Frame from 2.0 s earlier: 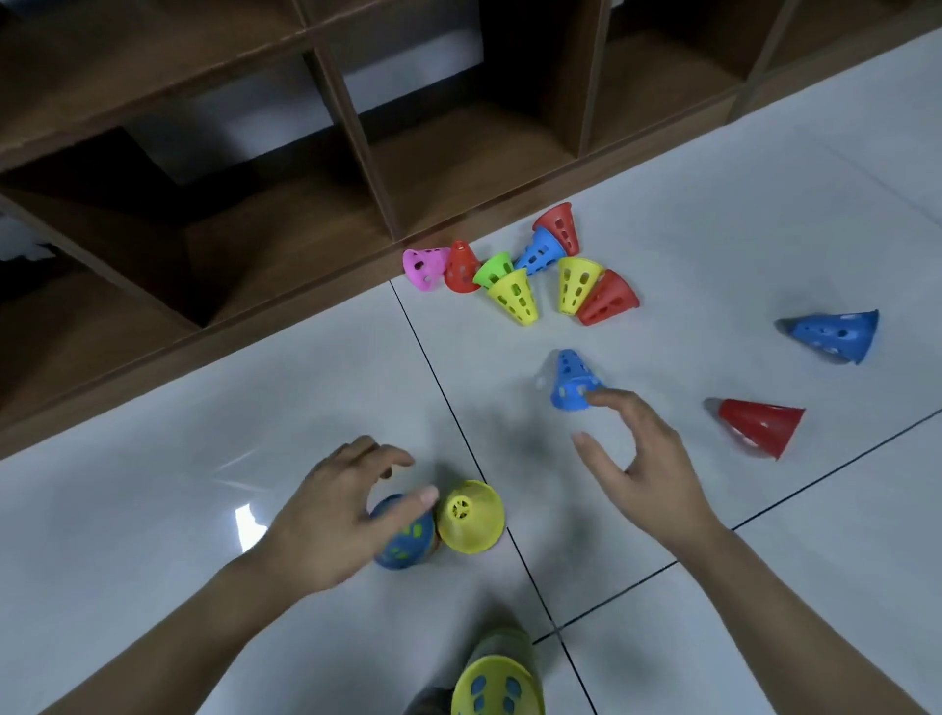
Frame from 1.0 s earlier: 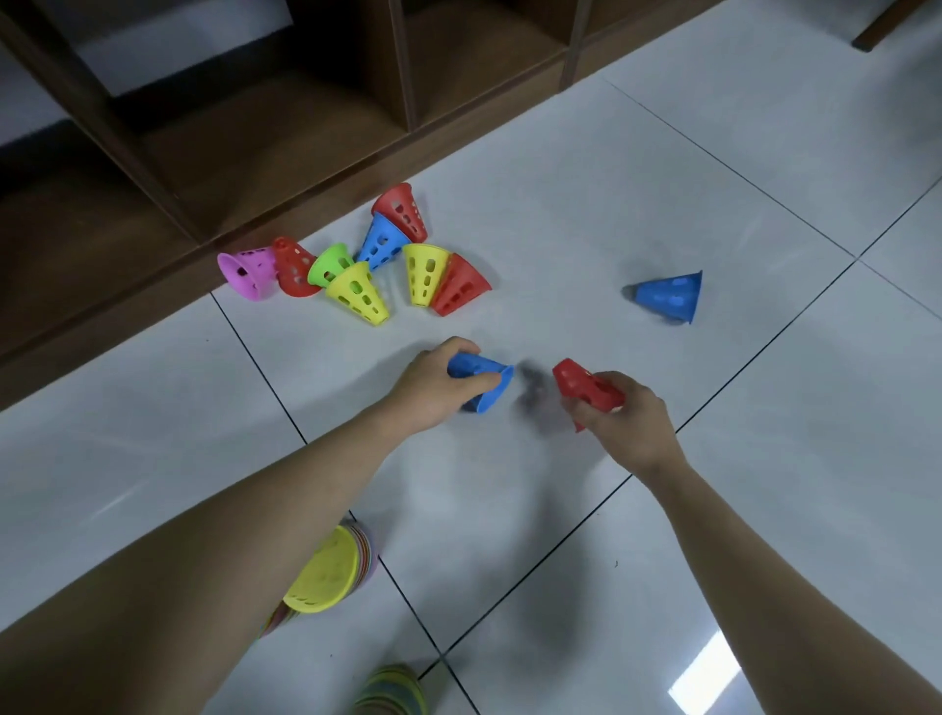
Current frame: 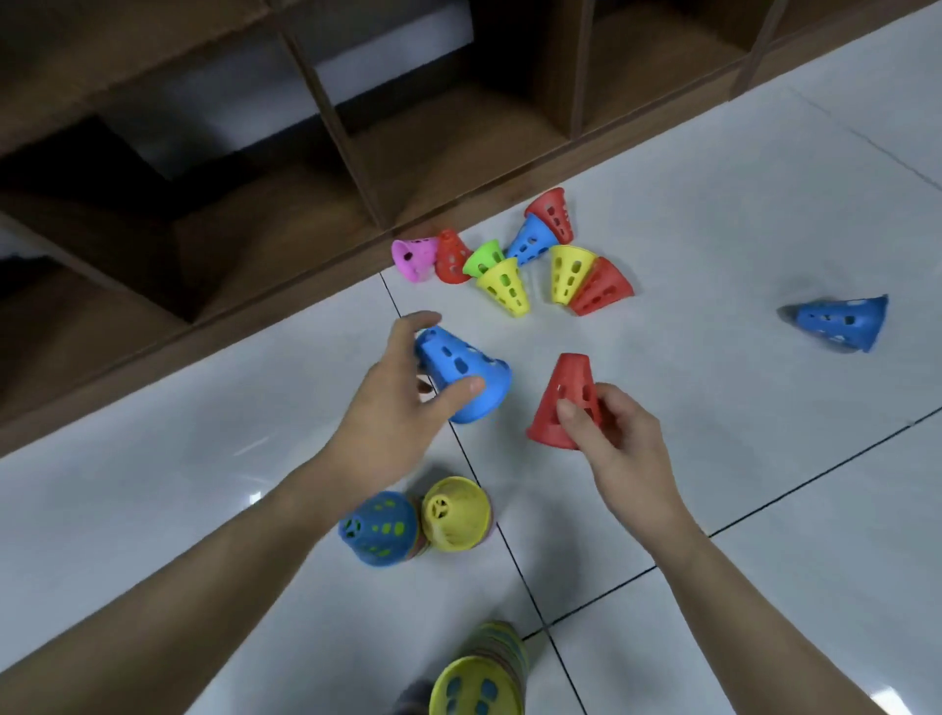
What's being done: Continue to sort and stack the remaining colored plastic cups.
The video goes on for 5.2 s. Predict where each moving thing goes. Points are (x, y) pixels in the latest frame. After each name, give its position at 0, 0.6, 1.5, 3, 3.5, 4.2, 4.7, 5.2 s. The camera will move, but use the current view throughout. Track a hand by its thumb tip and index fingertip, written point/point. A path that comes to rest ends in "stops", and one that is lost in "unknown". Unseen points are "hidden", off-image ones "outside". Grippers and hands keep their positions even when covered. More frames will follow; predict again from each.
blue plastic cup: (464, 373) (380, 528) (391, 520) (391, 520) (391, 520) hidden hidden hidden
red plastic cup: (567, 401) (447, 499) (453, 508) (453, 508) hidden hidden hidden hidden
blue plastic cup: (845, 321) (845, 321) (845, 321) (492, 429) (454, 518) stops
red plastic cup: (601, 288) (601, 288) (601, 288) (367, 402) (360, 517) (378, 525) stops
yellow plastic cup: (503, 286) (503, 286) (503, 286) (503, 286) (503, 286) (503, 286) (503, 286) (470, 335)
yellow plastic cup: (570, 273) (570, 273) (570, 273) (570, 273) (570, 273) (570, 273) (570, 273) (551, 258)
left hand: (485, 382)/(450, 325) (378, 569)/(363, 503) (594, 339)/(605, 247) (403, 396)/(392, 349) (362, 555)/(364, 494) (421, 400)/(416, 368) (460, 298)/(516, 248) (457, 337)/(478, 313)
right hand: (560, 404)/(560, 404) (427, 530)/(440, 471) (795, 329)/(847, 285) (476, 450)/(482, 398) (436, 553)/(431, 498) (591, 311)/(617, 263) (548, 307)/(574, 257) (527, 292)/(563, 261)

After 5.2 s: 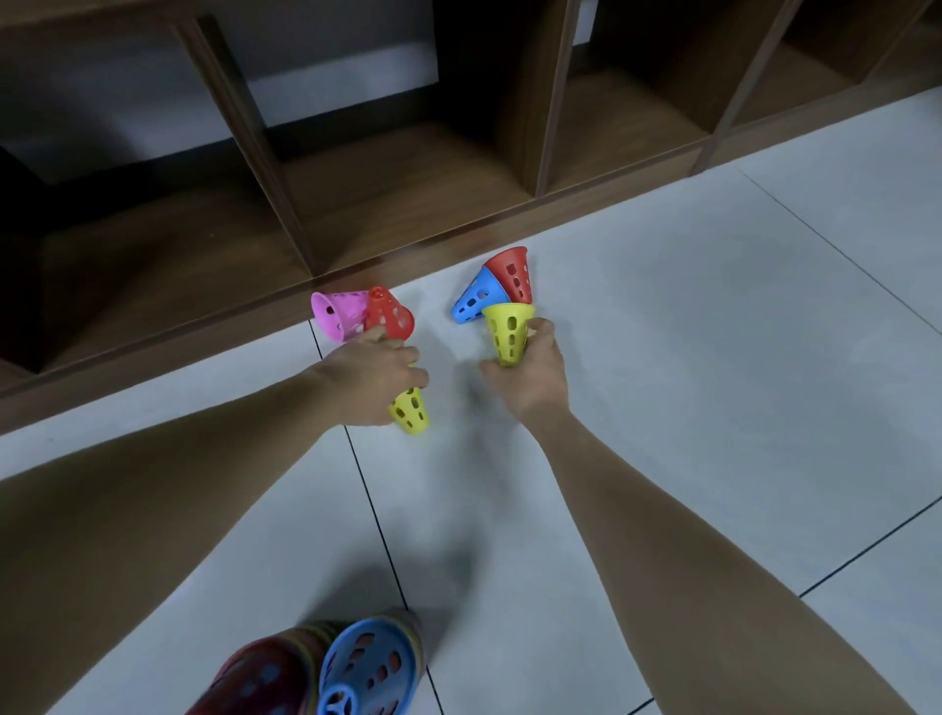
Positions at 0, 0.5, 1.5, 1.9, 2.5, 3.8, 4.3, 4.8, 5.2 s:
yellow plastic cup: (409, 408) (331, 462) outside outside outside outside hidden hidden hidden
yellow plastic cup: (509, 330) (457, 352) (338, 711) (365, 681) (365, 681) (365, 681) hidden hidden hidden
green plastic cup: (434, 320) (434, 320) (434, 320) (434, 320) (423, 518) (197, 706) (257, 694) stops
blue plastic cup: (478, 296) (478, 296) (478, 296) (478, 296) (487, 324) (404, 556) (387, 663) stops
red plastic cup: (389, 313) (389, 313) (389, 313) (389, 313) (389, 313) (389, 313) (389, 313) (389, 313) (396, 333)
left hand: (393, 410)/(421, 382) (356, 501)/(352, 446) outside/(246, 652) (276, 569)/(321, 512) (412, 549)/(417, 494) outside/(156, 710) outside/(219, 638) (341, 354)/(340, 314) (393, 328)/(389, 297)
right hand: (479, 362)/(521, 330) (480, 378)/(479, 371) outside/(332, 690) (350, 692)/(353, 628) (481, 345)/(493, 297) (324, 681)/(332, 603) outside/(318, 666) (460, 367)/(455, 355) (501, 298)/(531, 258)

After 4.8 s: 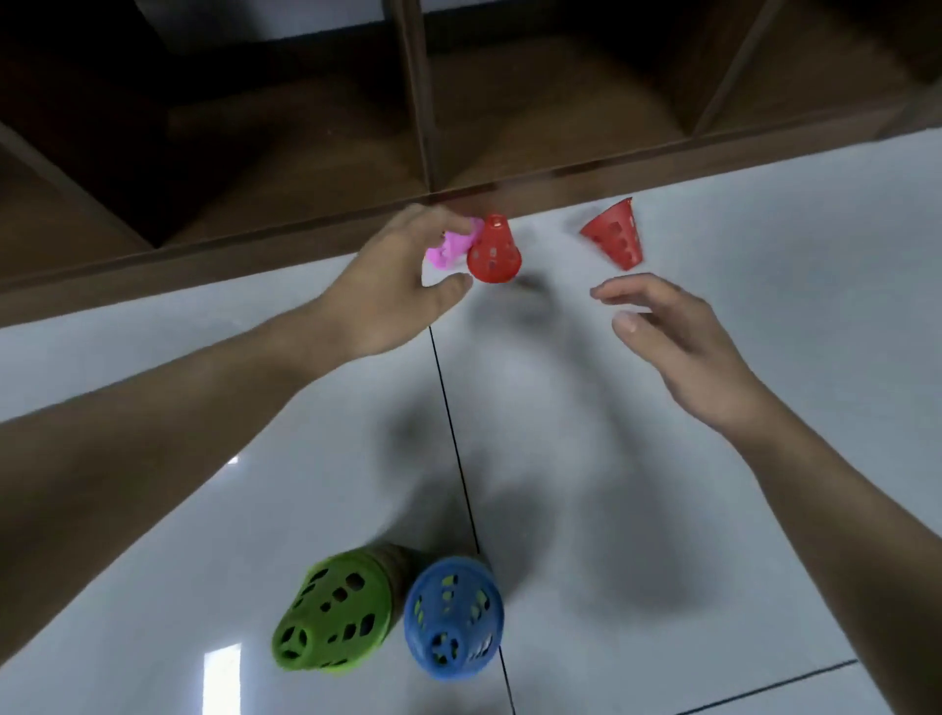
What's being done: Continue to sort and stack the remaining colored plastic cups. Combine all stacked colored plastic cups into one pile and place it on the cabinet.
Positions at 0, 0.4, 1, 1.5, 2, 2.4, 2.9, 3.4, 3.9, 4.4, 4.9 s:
red plastic cup: (493, 251) (500, 270) (500, 272) (432, 336) (332, 605) (336, 616) (336, 616) (336, 616) (336, 616) hidden hidden
red plastic cup: (615, 233) (615, 233) (627, 213) (595, 448) (456, 614) stops
pink plastic cup: (452, 246) (452, 246) (452, 246) (452, 246) (452, 246) (452, 246) (449, 245) (390, 320) (243, 586) (328, 631) (329, 620)
left hand: (466, 280)/(472, 235) (504, 265)/(503, 230) (499, 268)/(503, 236) (414, 338)/(416, 287) (274, 706)/(289, 573) (358, 371)/(362, 344) (451, 274)/(449, 225) (404, 341)/(385, 328) (255, 632)/(263, 541) (332, 697)/(323, 575) (352, 677)/(342, 576)
right hand: (608, 316)/(592, 303) (630, 251)/(672, 210) (620, 206)/(623, 213) (575, 481)/(586, 431) outside/(437, 629) (522, 457)/(532, 444) (552, 419)/(562, 410) (523, 418)/(524, 415) (479, 516)/(475, 491) (353, 691)/(359, 623) outside/(246, 589)

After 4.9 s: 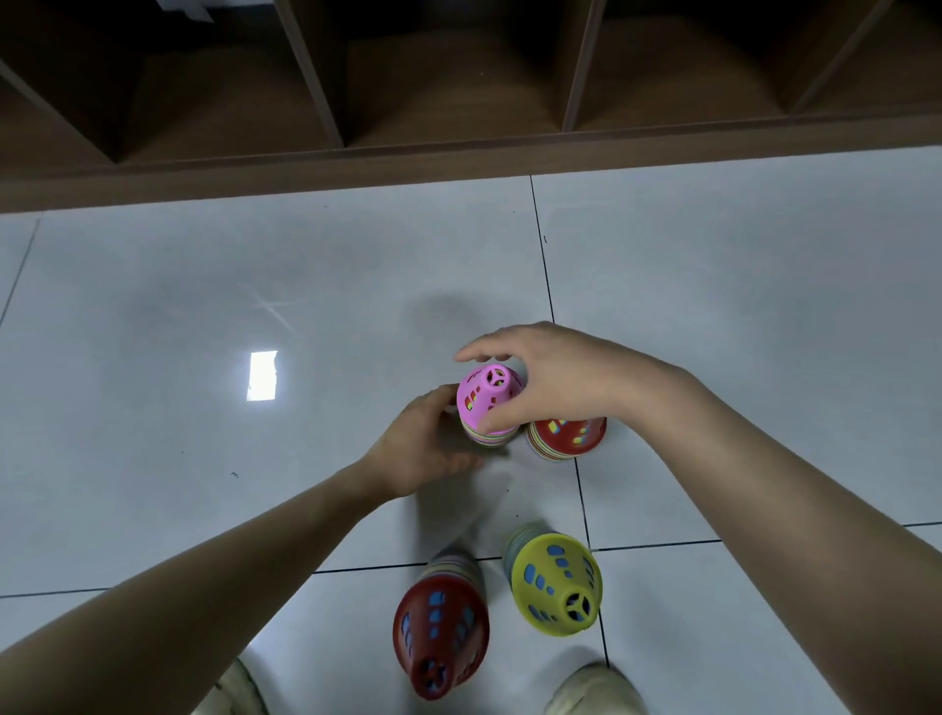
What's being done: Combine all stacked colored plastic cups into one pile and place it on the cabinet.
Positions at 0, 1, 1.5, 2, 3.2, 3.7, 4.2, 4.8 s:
pink plastic cup: (490, 398) (583, 276) (759, 221) (615, 361) (607, 388) stops
stack of multicolored cups: (489, 425) (526, 328) (630, 327) (583, 412) (578, 420) stops
yellow-topped stack of cups: (553, 579) (553, 579) (553, 579) (553, 579) (553, 579) (549, 560) (582, 548) (602, 541)
left hand: (480, 462)/(474, 399) (521, 387)/(500, 326) (627, 424)/(597, 316) (601, 472)/(580, 372) (490, 481)/(493, 465) (495, 512)/(524, 507) (505, 562)/(528, 541) (532, 578)/(541, 531)
right hand: (477, 425)/(452, 355) (567, 289)/(562, 276) (765, 254)/(742, 204) (595, 416)/(621, 329) (624, 574)/(675, 467) (524, 642)/(540, 559) (614, 605)/(631, 550) (671, 592)/(678, 545)

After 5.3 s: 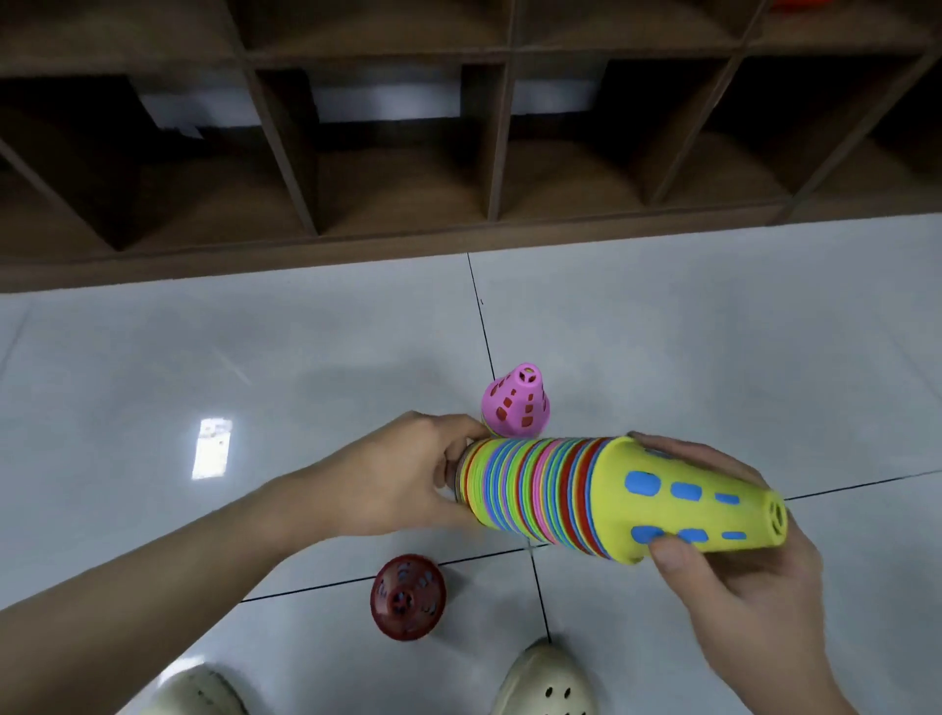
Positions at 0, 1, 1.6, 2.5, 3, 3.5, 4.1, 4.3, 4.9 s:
yellow-topped stack of cups: (581, 494) (543, 354) (525, 381) stops
red-topped stack of cups: (408, 596) (408, 596) (408, 596) (406, 596) (451, 563) (476, 559) (491, 436) (534, 238) (588, 162)
left hand: (485, 526)/(495, 465) (538, 438)/(504, 396) (486, 444)/(466, 384) (339, 544)/(365, 514) (377, 589)/(379, 547) (417, 613)/(408, 564) (413, 550)/(417, 412) (483, 441)/(444, 296) (635, 351)/(553, 269)
right hand: (645, 545)/(667, 461) (538, 305)/(557, 274) (523, 367)/(540, 301) (367, 676)/(359, 567) (450, 580)/(450, 535) (485, 575)/(484, 532) (524, 566)/(531, 389) unknown

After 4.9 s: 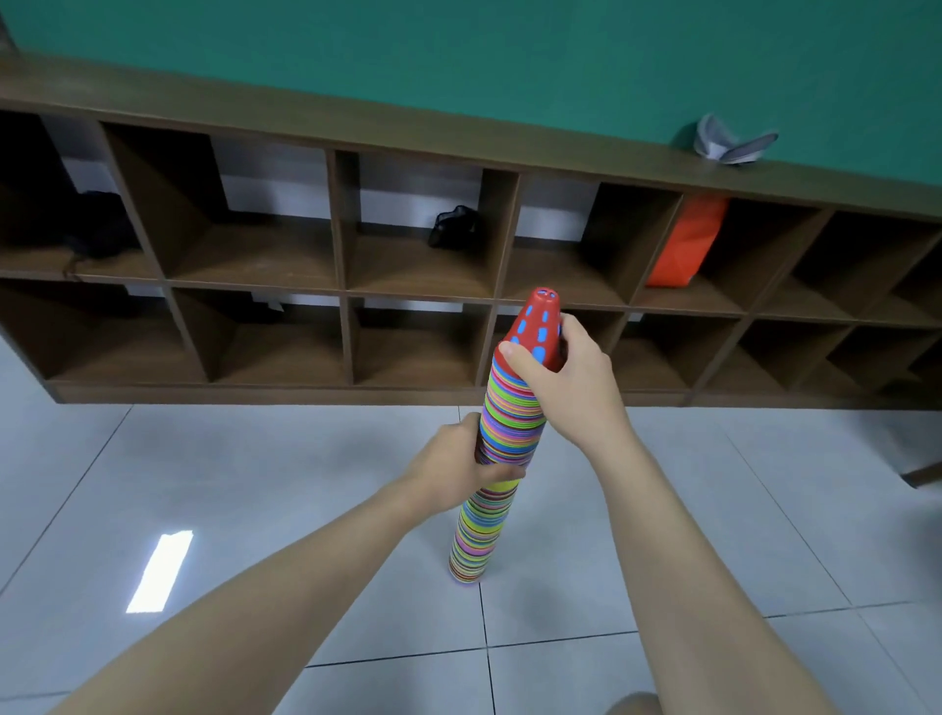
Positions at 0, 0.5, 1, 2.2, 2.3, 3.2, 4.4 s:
stack of multicolored cups: (474, 541) (474, 541) (474, 541) (492, 531) (492, 531) (506, 527) (439, 443)
stack of multicolored cups: (467, 569) (467, 569) (467, 569) (467, 560) (468, 559) (476, 555) (387, 463)
yellow-topped stack of cups: (490, 501) (490, 501) (490, 501) (522, 484) (527, 485) (549, 483) (510, 406)
red-topped stack of cups: (518, 386) (504, 415) (505, 425) (606, 415) (616, 415) (647, 424) (634, 360)
left hand: (528, 471)/(500, 432) (508, 484)/(480, 450) (491, 496)/(469, 458) (456, 586)/(441, 553) (457, 586)/(440, 561) (464, 540)/(470, 544) (395, 458)/(399, 458)
right hand: (504, 342)/(536, 327) (486, 383)/(514, 356) (492, 393)/(516, 364) (591, 388)/(597, 375) (595, 389)/(605, 376) (635, 393)/(641, 384) (656, 324)/(664, 325)

